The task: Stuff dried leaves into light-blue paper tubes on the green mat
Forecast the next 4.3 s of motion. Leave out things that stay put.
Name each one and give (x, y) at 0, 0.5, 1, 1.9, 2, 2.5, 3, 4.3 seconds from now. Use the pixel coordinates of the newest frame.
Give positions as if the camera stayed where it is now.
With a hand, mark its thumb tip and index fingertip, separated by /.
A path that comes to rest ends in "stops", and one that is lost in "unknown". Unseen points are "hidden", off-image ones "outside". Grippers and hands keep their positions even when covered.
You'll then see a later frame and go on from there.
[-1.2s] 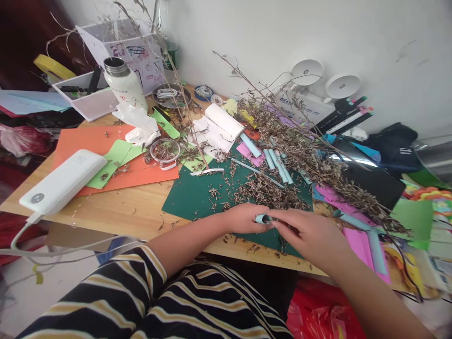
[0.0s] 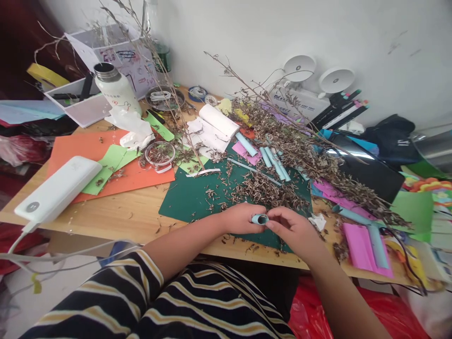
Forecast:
light-blue paper tube: (260, 219) (260, 218) (258, 216) (257, 219) (257, 219) (259, 218) (261, 217) (250, 216)
right hand: (267, 220)/(266, 218) (269, 227)/(268, 221) (273, 224)/(270, 216) (262, 231)/(265, 231) (264, 230)/(263, 228) (266, 224)/(261, 223) (269, 224)/(270, 222) (268, 239)/(262, 236)

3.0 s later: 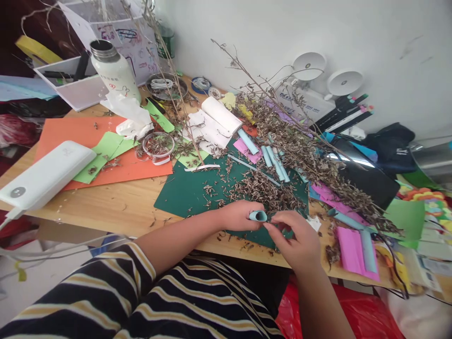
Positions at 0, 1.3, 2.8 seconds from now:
light-blue paper tube: (258, 217) (247, 215) (260, 223)
left hand: (260, 226)/(257, 223) (254, 227)/(253, 224) (268, 236)/(272, 223)
right hand: (266, 224)/(268, 222) (264, 239)/(259, 235) (256, 188)/(255, 186)

